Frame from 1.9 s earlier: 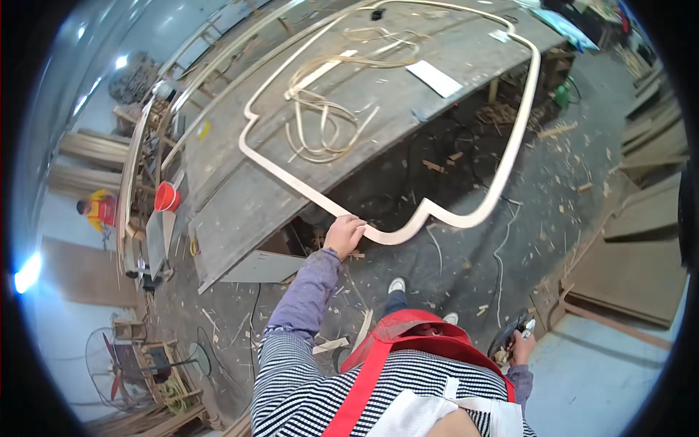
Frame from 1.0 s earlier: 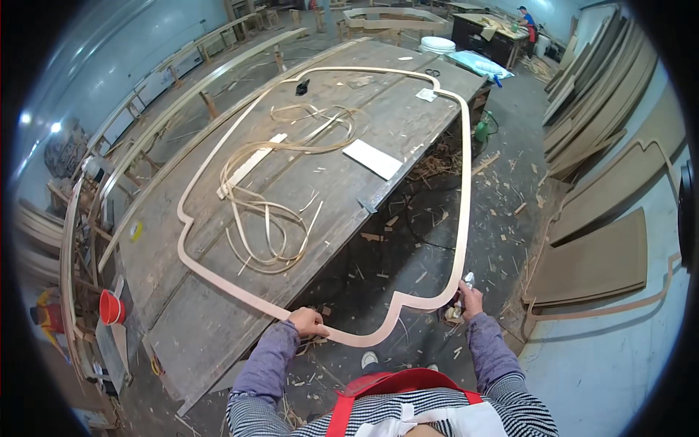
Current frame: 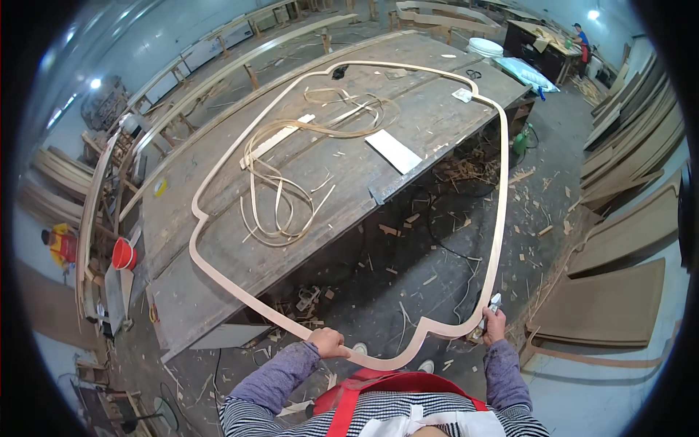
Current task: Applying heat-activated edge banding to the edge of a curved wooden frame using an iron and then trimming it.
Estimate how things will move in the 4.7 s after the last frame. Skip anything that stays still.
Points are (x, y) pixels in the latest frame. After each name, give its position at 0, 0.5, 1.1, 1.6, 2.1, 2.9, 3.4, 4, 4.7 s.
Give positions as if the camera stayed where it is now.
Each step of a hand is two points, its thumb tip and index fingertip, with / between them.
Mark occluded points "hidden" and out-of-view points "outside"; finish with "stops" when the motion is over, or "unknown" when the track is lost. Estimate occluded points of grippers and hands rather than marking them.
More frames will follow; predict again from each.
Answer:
curved wooden frame: (425, 324) (391, 311) (406, 284) (431, 242) (459, 220) (488, 189) (500, 168) stops
clothes iron: (484, 321) (460, 316) (468, 269) (489, 206) (502, 167) (525, 200) hidden hidden hidden
left hand: (349, 355)/(339, 346) (314, 338)/(305, 327) (337, 324)/(328, 318) (404, 282)/(392, 282) (456, 251)/(445, 254) (482, 233)/(471, 237) (453, 251)/(441, 251) (406, 293)/(399, 289) (360, 295)/(356, 293)
right hand: (486, 309)/(485, 307) (462, 302)/(463, 301) (467, 254)/(468, 254) (485, 192)/(484, 193) (498, 165)/(495, 165) (527, 182)/(525, 184) (545, 286)/(544, 290) (547, 315)/(547, 318) (547, 327)/(546, 331)

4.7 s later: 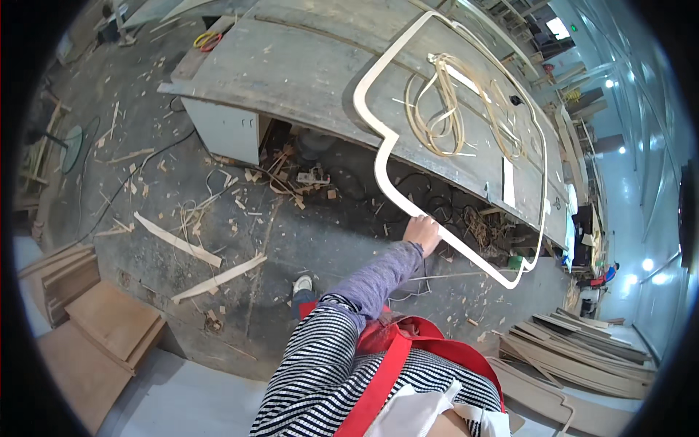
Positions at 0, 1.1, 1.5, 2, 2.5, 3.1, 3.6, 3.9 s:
curved wooden frame: (524, 262) (525, 268) (529, 271) (519, 266) (515, 248) (524, 239) (530, 241) (530, 241)
clothes iron: hidden (454, 351) (480, 308) (473, 290) (477, 273) (490, 306) (481, 363) (472, 381)
left hand: (441, 236)/(435, 231) (425, 260)/(410, 252) (433, 274)/(417, 268) (432, 264)/(415, 255) (416, 247)/(400, 240) (417, 240)/(405, 231) (444, 297)/(443, 284) (451, 319)/(449, 309)
right hand: (466, 373)/(464, 375) (454, 343)/(453, 345) (488, 303)/(480, 303) (485, 284)/(478, 282) (481, 267)/(475, 265) (494, 296)/(487, 299) (478, 362)/(475, 365) (471, 379)/(468, 382)

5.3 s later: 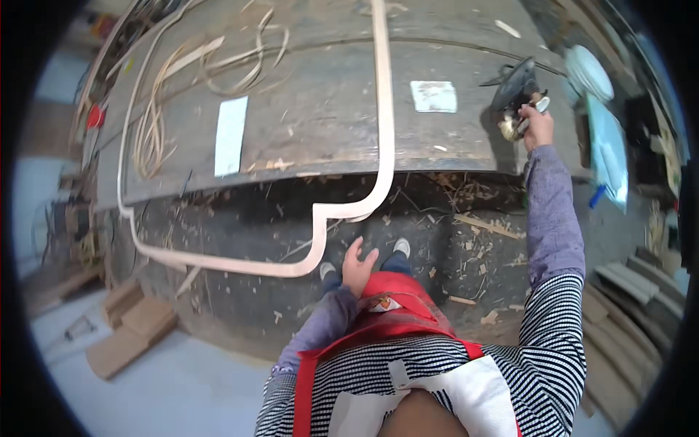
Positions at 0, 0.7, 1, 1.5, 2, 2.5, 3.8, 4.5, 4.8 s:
clothes iron: (517, 98) (499, 100) stops
edge banding strip: (333, 226) (333, 226) (333, 226) (353, 220) (354, 234) (346, 233) (328, 228) (327, 247) (326, 250)
left hand: (375, 253)/(360, 239) (368, 234)/(342, 221) (370, 234)/(348, 226) (366, 226)/(344, 215) (340, 254)/(336, 253) (336, 244)/(331, 249) (330, 233)/(330, 237) (342, 255)/(339, 256) (339, 253)/(337, 255)
right hand: (524, 107)/(528, 101) (488, 119)/(494, 112) (488, 118)/(493, 113) (491, 171)/(493, 163) (412, 203)/(412, 190) (374, 217)/(370, 206) (339, 210)/(331, 198) stops

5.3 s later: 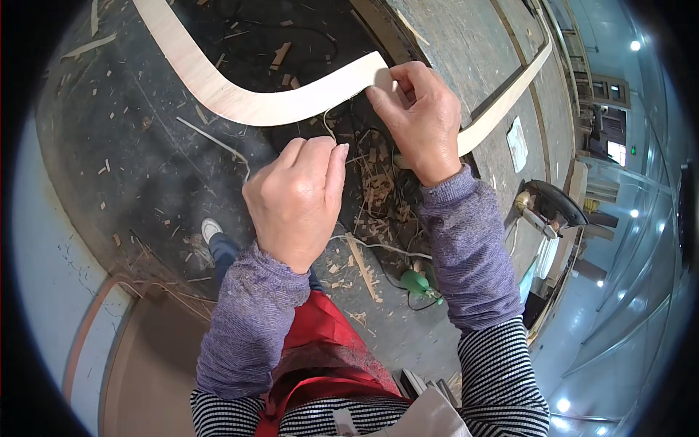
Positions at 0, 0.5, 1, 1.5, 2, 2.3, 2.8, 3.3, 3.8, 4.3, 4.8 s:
edge banding strip: (327, 120) (333, 119) (330, 119) (330, 121) (329, 131) (321, 132) (302, 119) (293, 106) (298, 100) (297, 99) (294, 93)
left hand: (340, 150)/(331, 151) (336, 155)/(326, 159) (325, 151)/(316, 152) (328, 159)/(321, 156) (306, 177)/(306, 164) (289, 190)/(289, 173) (354, 59)/(345, 32) (345, 70)/(318, 52) (345, 68)/(323, 54) (349, 73)/(326, 58) (348, 74)/(324, 55)
right hand: (378, 91)/(397, 80) (379, 90)/(398, 81) (385, 89)/(397, 66) (382, 90)/(391, 64) (364, 179)/(363, 159) (309, 173)/(287, 157) (311, 144)/(295, 139) (292, 127)/(280, 123) (286, 127)/(276, 127) (277, 123)/(269, 122) (271, 119)/(257, 115)

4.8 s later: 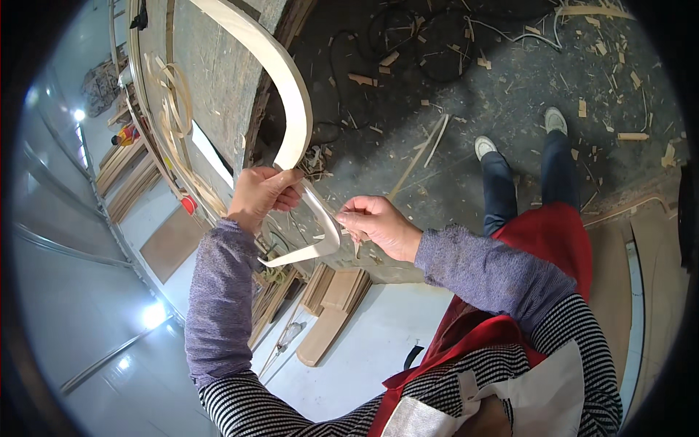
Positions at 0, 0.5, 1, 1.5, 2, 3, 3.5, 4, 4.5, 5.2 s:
edge banding strip: (323, 203) (323, 206) (321, 206) (324, 208) (323, 208) (328, 217) (331, 219) (323, 210) (326, 214) (334, 222)
left hand: (298, 172)/(296, 186) (299, 172)/(296, 186) (290, 176)/(294, 190) (305, 180)/(305, 192) (302, 174)/(298, 187) (293, 174)/(294, 180) (291, 175)/(292, 182) (287, 183)/(293, 184) (300, 206)/(302, 203) (330, 223)/(320, 216)

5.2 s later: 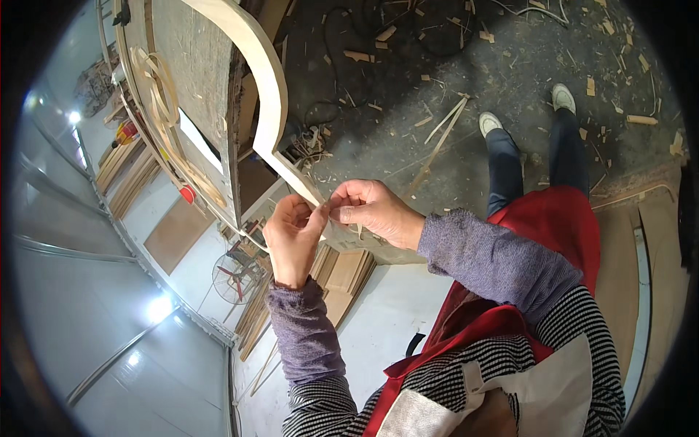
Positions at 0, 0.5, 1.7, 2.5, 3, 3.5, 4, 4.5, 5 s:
curved wooden frame: (263, 147) (262, 147) (273, 140) (286, 145) (217, 192) (184, 221) (154, 241) (123, 266) (117, 259)
clothes iron: hidden hidden hidden hidden hidden hidden (66, 255) (134, 301) (115, 291)
edge banding strip: (327, 205) (334, 221) (382, 180) (382, 180) (318, 256) (282, 289) (254, 309) (255, 318) (248, 317)
left hand: (321, 207)/(311, 200) (320, 208)/(315, 200) (337, 222)/(322, 220) (341, 229)/(325, 225) (285, 290)/(265, 276) (253, 315)/(234, 298) (234, 329)/(217, 313) (216, 334)/(204, 315) (209, 332)/(200, 312)
right hand: (335, 212)/(331, 206) (346, 235)/(341, 227) (488, 12)/(483, 19) unknown

